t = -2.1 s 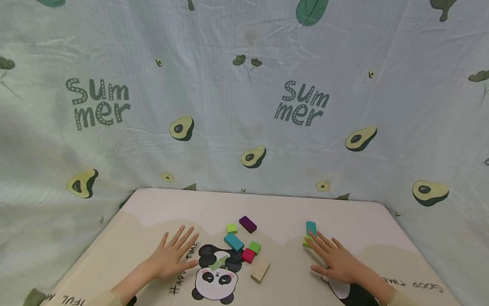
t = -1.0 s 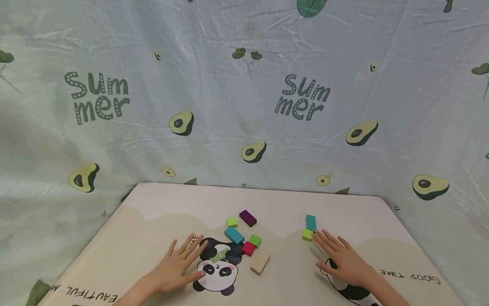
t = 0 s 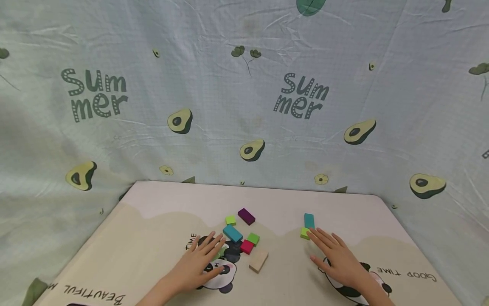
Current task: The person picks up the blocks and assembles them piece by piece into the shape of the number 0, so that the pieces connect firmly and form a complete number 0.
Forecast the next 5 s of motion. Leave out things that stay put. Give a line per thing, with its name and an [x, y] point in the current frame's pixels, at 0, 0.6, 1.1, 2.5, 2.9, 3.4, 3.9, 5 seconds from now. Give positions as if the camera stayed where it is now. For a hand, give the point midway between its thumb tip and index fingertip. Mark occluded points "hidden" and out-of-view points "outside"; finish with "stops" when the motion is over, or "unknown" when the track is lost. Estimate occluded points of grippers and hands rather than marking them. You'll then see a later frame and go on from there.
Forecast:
plain wooden block: [258, 260] [258, 260] [258, 260] [271, 257] [274, 256] [274, 255] [275, 253] [284, 248]
left hand: [221, 253] [242, 254] [254, 258] [265, 257] [269, 256] [264, 257] [265, 254] [275, 248]
right hand: [306, 244] [298, 241] [294, 239] [304, 235] [304, 237] [304, 236] [302, 233] [302, 232]

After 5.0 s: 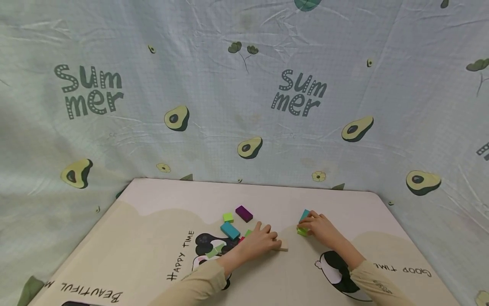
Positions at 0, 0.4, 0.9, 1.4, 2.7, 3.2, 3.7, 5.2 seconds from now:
lime green square block: [302, 231] [302, 231] [298, 235] [294, 238] [292, 240] stops
left hand: [272, 245] [273, 246] [273, 245] [273, 245] [273, 245] [272, 246] [272, 245] [255, 237]
right hand: [299, 230] [298, 231] [294, 235] [290, 238] [288, 243] stops

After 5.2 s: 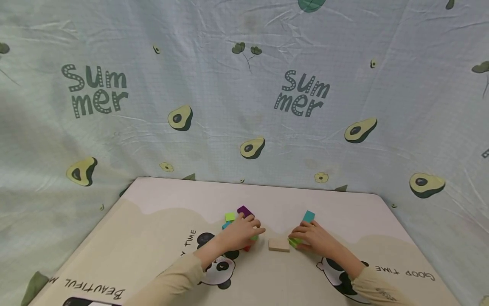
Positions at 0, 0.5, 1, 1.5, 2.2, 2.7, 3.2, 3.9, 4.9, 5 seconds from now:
green square block: [254, 237] [254, 237] [254, 237] [254, 237] [255, 237] [258, 237] [261, 237] stops
left hand: [257, 237] [240, 228] [240, 242] [242, 245] [249, 239] [254, 238] [257, 239] stops

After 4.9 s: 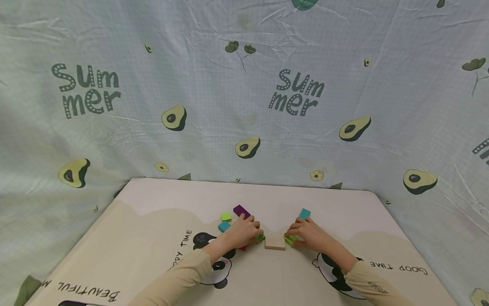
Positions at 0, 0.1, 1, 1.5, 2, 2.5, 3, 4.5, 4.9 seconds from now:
right hand: [285, 242] [285, 242] [285, 243] [285, 243] [285, 242] [285, 242] [285, 241] [301, 218] [300, 218]

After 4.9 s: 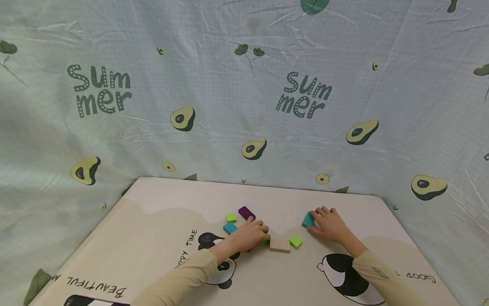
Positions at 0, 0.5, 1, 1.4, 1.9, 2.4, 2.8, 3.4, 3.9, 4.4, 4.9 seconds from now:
teal rectangular block: [308, 220] [308, 221] [304, 222] [301, 223] [298, 225] stops
right hand: [305, 221] [305, 221] [300, 222] [297, 223] [295, 226] stops

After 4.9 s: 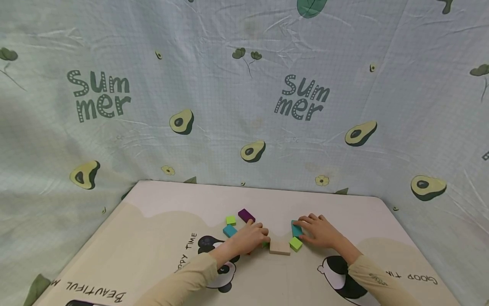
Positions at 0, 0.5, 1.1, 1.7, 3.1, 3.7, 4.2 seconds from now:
left hand: [263, 244] [263, 244] [262, 242] [247, 230] [246, 217] stops

